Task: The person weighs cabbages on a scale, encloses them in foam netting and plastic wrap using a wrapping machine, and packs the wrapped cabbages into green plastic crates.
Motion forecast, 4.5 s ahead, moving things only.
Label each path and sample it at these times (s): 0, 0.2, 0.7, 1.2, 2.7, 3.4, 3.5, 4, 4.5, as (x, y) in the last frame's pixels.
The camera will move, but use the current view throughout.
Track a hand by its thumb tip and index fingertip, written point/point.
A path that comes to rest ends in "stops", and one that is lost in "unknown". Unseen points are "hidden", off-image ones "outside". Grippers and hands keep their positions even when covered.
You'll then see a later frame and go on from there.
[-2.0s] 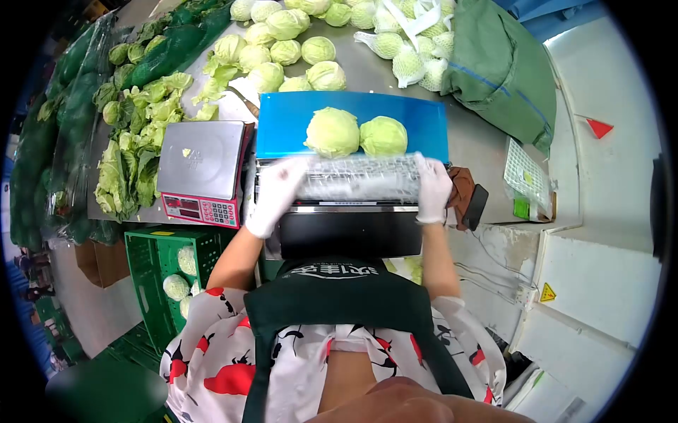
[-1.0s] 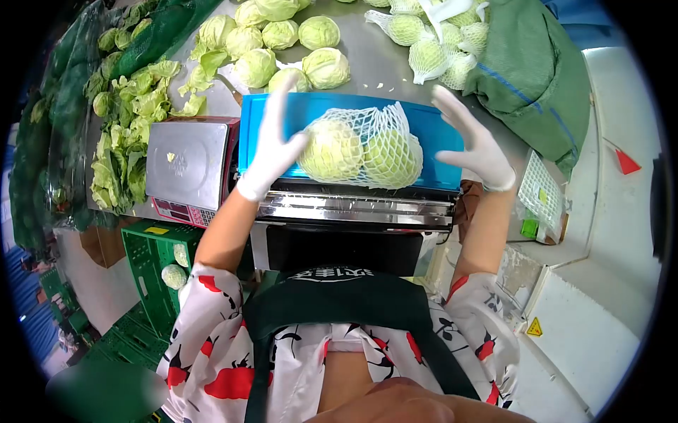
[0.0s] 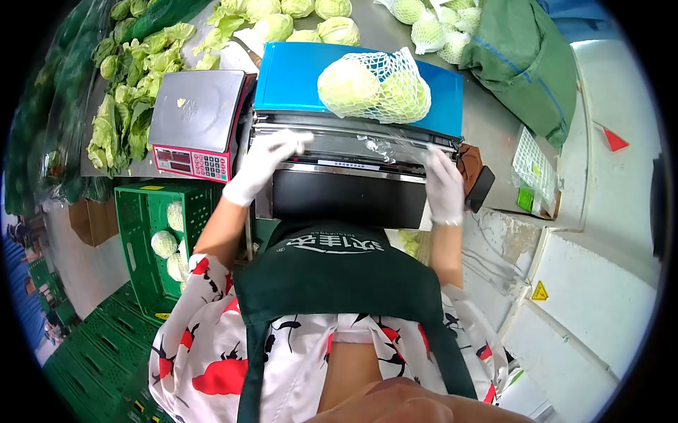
pair of cabbages: (374, 91) (374, 91) (371, 79) (351, 212) (341, 235) (175, 210) (170, 218) (148, 220) (157, 201)
white foam net sleeve: (381, 87) (381, 87) (376, 80) (354, 212) (347, 235) (178, 211) (173, 218) (147, 221) (157, 201)
clear plastic wrap film: (366, 146) (368, 156) (362, 121) (350, 181) (353, 158) stops
left hand: (296, 144)/(306, 138) (282, 144)/(287, 125) (347, 97)/(332, 51) (308, 197)/(321, 197) (294, 197)/(299, 201) (160, 249)/(166, 219) (162, 247)/(162, 223) (138, 224)/(143, 217) (157, 192)/(153, 204)
right hand: (431, 158)/(427, 153) (475, 183)/(474, 176) (396, 107)/(415, 70) (389, 212)/(381, 211) (368, 208)/(356, 202) (184, 207)/(186, 180) (177, 223)/(177, 190) (191, 200)/(190, 180) (231, 176)/(232, 164)

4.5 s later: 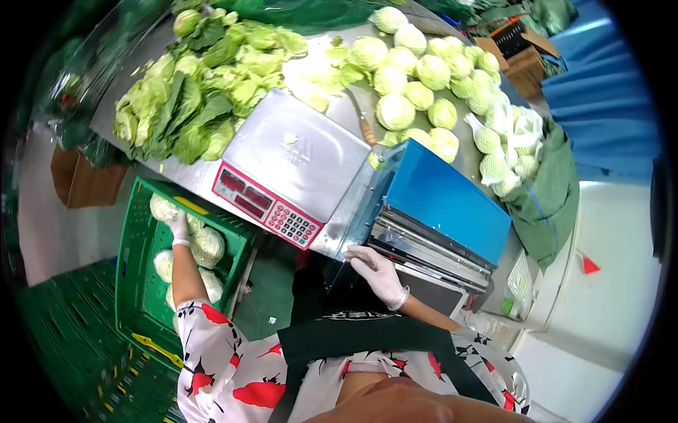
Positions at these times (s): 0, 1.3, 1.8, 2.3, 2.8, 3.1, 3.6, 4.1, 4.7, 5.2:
pale green cabbage: (395, 111) (335, 143) (321, 154) (321, 154) (321, 154) (321, 154) (321, 154) (372, 204) (487, 218) (469, 210)
white foam net sleeve: hidden (511, 124) (447, 252) (463, 285) (399, 294) (410, 235) (319, 145) (373, 191) (488, 214) (473, 209)
left hand: (181, 205)/(166, 212) (346, 142)/(316, 116) (469, 243)/(467, 216) (431, 254)/(428, 215) (367, 266)/(387, 265) (359, 273)/(381, 263) (279, 146)/(281, 140) (355, 174)/(380, 165) (484, 197)/(475, 175) (401, 233)/(404, 205)
right hand: (353, 264)/(350, 249) (517, 157)/(518, 152) (487, 211)/(490, 202) (420, 236)/(422, 229) (419, 278)/(401, 268) (459, 203)/(440, 201) (357, 131)/(358, 133) (398, 149)/(383, 147) (492, 224)/(503, 209) (481, 266)/(499, 267)

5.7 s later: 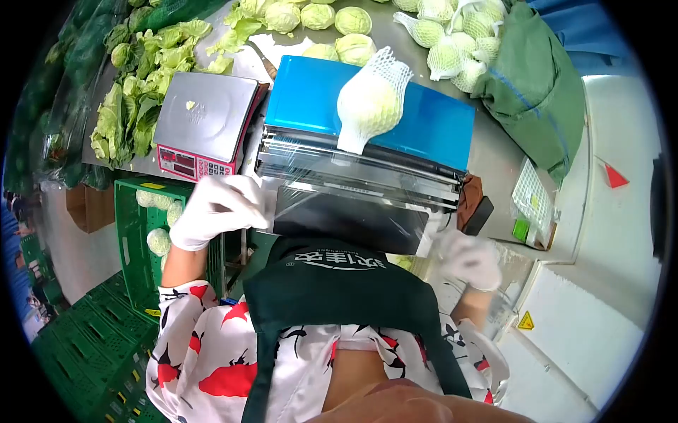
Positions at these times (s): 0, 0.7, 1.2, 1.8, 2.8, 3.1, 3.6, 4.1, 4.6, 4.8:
pale green cabbage: (371, 103) (366, 184) (339, 232) (333, 251) (144, 234) (142, 222) stops
white foam net sleeve: (372, 100) (367, 184) (339, 232) (333, 251) (144, 234) (142, 222) stops
larger cabbage in foam net: (445, 58) (445, 58) (445, 58) (445, 58) (445, 58) (445, 58) (445, 58) (419, 41) (202, 80) (186, 105)
clear plastic wrap film: (355, 206) (366, 168) (347, 205) (356, 173) stops
left hand: (257, 220)/(270, 196) (350, 175)/(352, 170) (308, 238)/(317, 234) (312, 259)/(312, 259) (134, 240)/(137, 230) (130, 179)/(137, 174) (397, 32)/(400, 36) (423, 38)/(415, 38) (199, 82)/(194, 79) (183, 104)/(171, 110)
right hand: (446, 255)/(445, 243) (378, 193)/(374, 170) (369, 245)/(360, 241) (339, 252)/(337, 252) (332, 188)/(323, 184) (407, 124)/(401, 119) (455, 46)/(444, 47) (422, 44)/(420, 49) (338, 52)/(332, 58) (293, 77)/(288, 84)

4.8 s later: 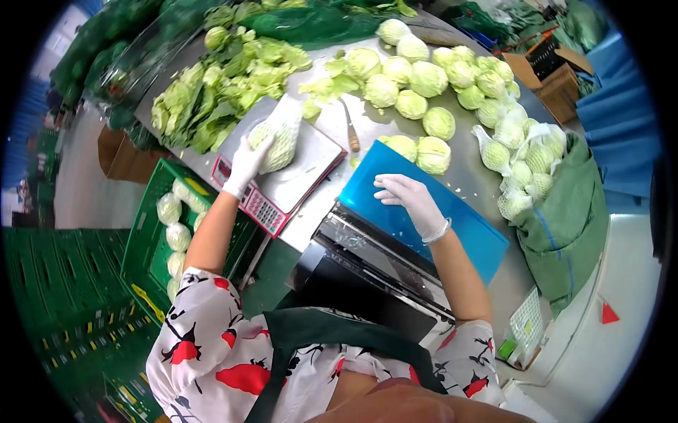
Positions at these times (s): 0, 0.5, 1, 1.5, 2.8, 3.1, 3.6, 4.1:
larger cabbage in foam net: (273, 143) (272, 132) (296, 125) (300, 124) (152, 207) (137, 224) (293, 191) (419, 222)
smaller cabbage in foam net: (495, 154) (495, 154) (495, 153) (487, 159) (289, 156) (286, 160) (358, 175) (448, 241)
left hand: (269, 139)/(251, 133) (193, 122)/(179, 112) (287, 146)/(265, 103) (297, 147)/(279, 110) (130, 227)/(146, 200) (122, 243)/(133, 216) (268, 198)/(279, 167) (414, 245)/(400, 193)
right hand: (390, 181)/(379, 180) (468, 159)/(462, 160) (493, 156)/(510, 158) (479, 151)/(505, 159) (281, 156)/(309, 124) (281, 147)/(304, 121) (357, 177)/(363, 159) (449, 244)/(475, 233)

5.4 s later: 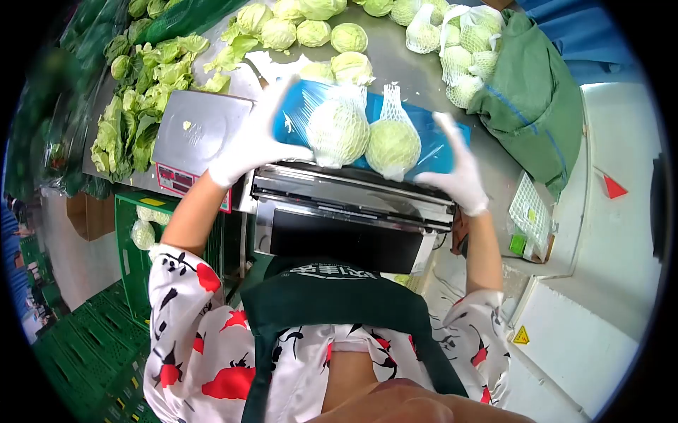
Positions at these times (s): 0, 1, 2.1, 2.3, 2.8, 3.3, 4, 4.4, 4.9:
larger cabbage in foam net: (338, 131) (321, 252) (318, 266) (325, 263) (294, 317) (168, 251) (143, 292) (172, 382) (172, 382)
smaller cabbage in foam net: (393, 146) (368, 266) (365, 275) (369, 274) (349, 303) (195, 274) (147, 311) (192, 407) (192, 407)
green plastic crate with yellow handles: (148, 254) (148, 254) (148, 254) (148, 254) (148, 254) (148, 254) (148, 254) (159, 275) (157, 286)
clear plastic wrap film: (355, 143) (349, 224) (350, 184) (350, 184) (350, 184) hidden hidden hidden hidden
left hand: (304, 153)/(293, 81) (311, 243)/(319, 259) (291, 275)/(297, 272) (314, 273)/(318, 265) (272, 284)/(302, 278) (173, 290)/(181, 259) (141, 303)/(134, 303) (160, 332)/(162, 331) (155, 336)/(162, 336)
right hand: (426, 175)/(441, 126) (389, 255)/(369, 261) (374, 283)/(375, 283) (354, 265)/(355, 264) (340, 226)/(320, 223) (214, 249)/(203, 233) (157, 256)/(158, 243) (150, 202)/(153, 191) (136, 208)/(140, 209)

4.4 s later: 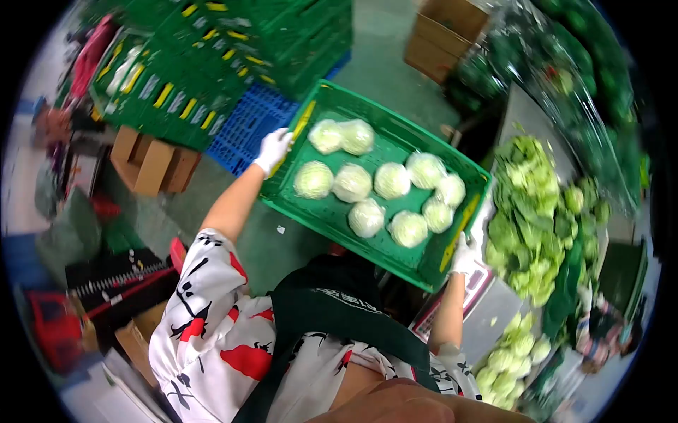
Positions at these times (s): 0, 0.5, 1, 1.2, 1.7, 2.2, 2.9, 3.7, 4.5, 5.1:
green plastic crate with yellow handles: (376, 185) (369, 182) (234, 182) (160, 174) (103, 129) (104, 94) (126, 79) (119, 35) stops
left hand: (291, 134)/(289, 128) (288, 135)/(286, 144) (135, 176)/(137, 184) (71, 179)/(78, 182) (46, 142)/(50, 142) (65, 93)/(65, 98) (90, 72)/(92, 74) (66, 71)/(67, 64) (79, 52)/(78, 41) (414, 59)/(416, 56)
right hand: (462, 234)/(469, 235) (468, 217)/(465, 227) (374, 173)/(373, 193) (269, 135)/(271, 158) (137, 47)/(137, 60) (102, 41)/(101, 50) (112, 31)/(113, 38) (102, 40)/(114, 29) unknown

